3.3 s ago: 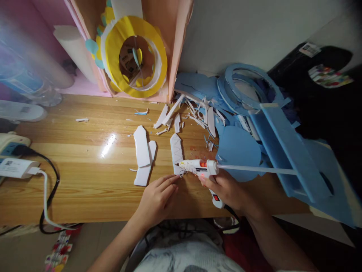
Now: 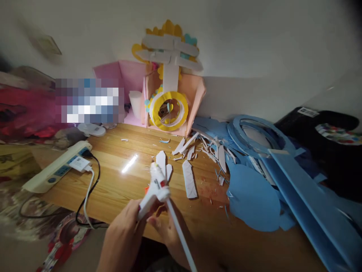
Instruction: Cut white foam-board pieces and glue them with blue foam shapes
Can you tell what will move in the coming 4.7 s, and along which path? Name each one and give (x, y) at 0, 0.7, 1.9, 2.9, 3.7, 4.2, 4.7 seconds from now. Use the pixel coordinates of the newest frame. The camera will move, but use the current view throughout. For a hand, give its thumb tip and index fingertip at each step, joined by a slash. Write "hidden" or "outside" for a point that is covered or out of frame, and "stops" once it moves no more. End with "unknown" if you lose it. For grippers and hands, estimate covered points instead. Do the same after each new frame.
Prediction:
white hot glue gun: (158, 186) (127, 153) stops
pointed white foam-board strip: (189, 180) (189, 180) (189, 179) (221, 192) (329, 250) outside (323, 241)
rounded blue foam sheet: (255, 196) (255, 196) (255, 196) (255, 196) (255, 196) (258, 186) (208, 176)
left hand: (150, 211)/(149, 206) (150, 178)/(149, 171) (193, 190)/(180, 168) (215, 200)/(211, 174) (254, 184)/(255, 173) (255, 160)/(252, 159) (194, 168)/(185, 170)
right hand: (150, 221)/(151, 196) (218, 186)/(209, 182) (206, 179)/(201, 178) (229, 198)/(222, 182) (350, 260)/(331, 233) outside (360, 253)/(326, 224)

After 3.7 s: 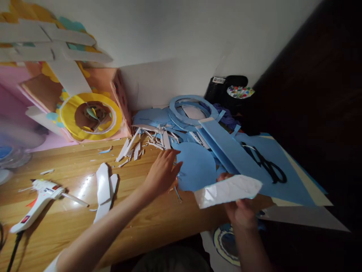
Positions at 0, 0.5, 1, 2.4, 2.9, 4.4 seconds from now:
pointed white foam-board strip: (229, 191) (256, 196) (220, 189) (137, 195) stops
rounded blue foam sheet: (195, 165) (196, 159) (152, 172) (153, 180) stops
left hand: (181, 164)/(182, 153) (185, 139)/(183, 139) (128, 174)/(121, 180) (114, 225)/(123, 215) (117, 225)/(127, 216) (118, 223)/(129, 208)
right hand: (234, 195)/(227, 179) (269, 199)/(254, 183) (232, 190)/(219, 176) (138, 198)/(135, 187) (138, 198)/(135, 188) (142, 197)/(136, 184)

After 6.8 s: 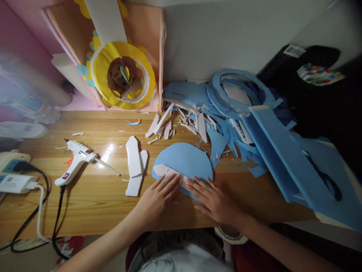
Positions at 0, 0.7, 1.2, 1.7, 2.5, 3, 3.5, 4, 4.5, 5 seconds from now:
pointed white foam-board strip: (174, 177) (175, 178) (173, 178) (178, 159) (184, 184) (182, 175) (186, 187) (186, 191) (182, 180) (182, 182)
rounded blue foam sheet: (184, 165) (185, 170) (185, 171) (195, 169) (194, 202) (187, 195) (191, 214) (188, 219) (185, 211) (187, 214)
left hand: (179, 203)/(182, 181) (175, 194)/(184, 182) (170, 191)/(180, 183) (161, 176)/(156, 160) (181, 197)/(179, 202) (170, 189)/(167, 190) (168, 195)/(173, 184) (167, 192)/(174, 186) (166, 192)/(167, 185) (168, 192)/(168, 192)
right hand: (198, 203)/(188, 186) (199, 158)/(197, 149) (187, 153)/(187, 145) (204, 146)/(200, 150) (194, 168)/(198, 168) (198, 160)/(196, 155) (202, 175)/(198, 170) (201, 174)/(196, 177) (203, 177)/(193, 158) (204, 171)/(193, 161)

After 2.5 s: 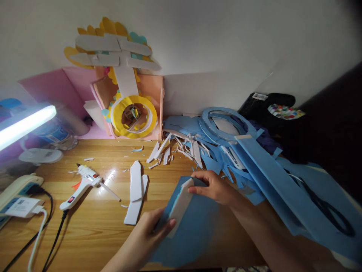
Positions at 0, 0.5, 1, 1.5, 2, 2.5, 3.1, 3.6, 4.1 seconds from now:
pointed white foam-board strip: (180, 207) (178, 198) (182, 210) (182, 214) (178, 203) (178, 205) (178, 205) (185, 197) hidden
rounded blue foam sheet: (189, 227) (184, 220) (187, 241) (184, 246) (182, 239) (183, 241) (183, 241) (183, 220) (175, 194)
left hand: (177, 220)/(176, 228) (167, 212)/(165, 215) (165, 218)/(170, 208) (164, 215)/(171, 209) (163, 215)/(165, 209) (165, 215)/(166, 216) (165, 214)/(165, 214) (160, 219)/(165, 204) (142, 203)/(141, 183)
right hand: (187, 190)/(192, 191) (191, 183)/(190, 179) (195, 197)/(192, 193) (194, 197)/(191, 201) (196, 200)/(188, 182) (196, 194)/(188, 185) (197, 193)/(190, 175) (206, 189)/(206, 185) (224, 195)/(215, 194)

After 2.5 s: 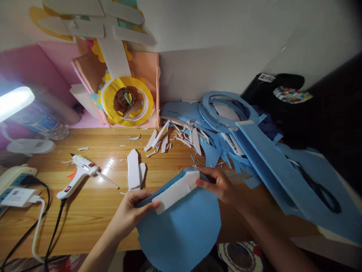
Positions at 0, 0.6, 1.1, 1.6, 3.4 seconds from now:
pointed white foam-board strip: (176, 192) (176, 192) (183, 184) hidden hidden
rounded blue foam sheet: (180, 224) (181, 225) (181, 206) (173, 181) hidden
left hand: (163, 202)/(164, 203) (162, 201)/(163, 200) (157, 206)/(163, 191) (138, 192)/(137, 171) (163, 198)/(173, 191)
right hand: (195, 181)/(186, 172) (196, 180)/(188, 162) (205, 175)/(204, 172) (223, 181)/(215, 181) unknown

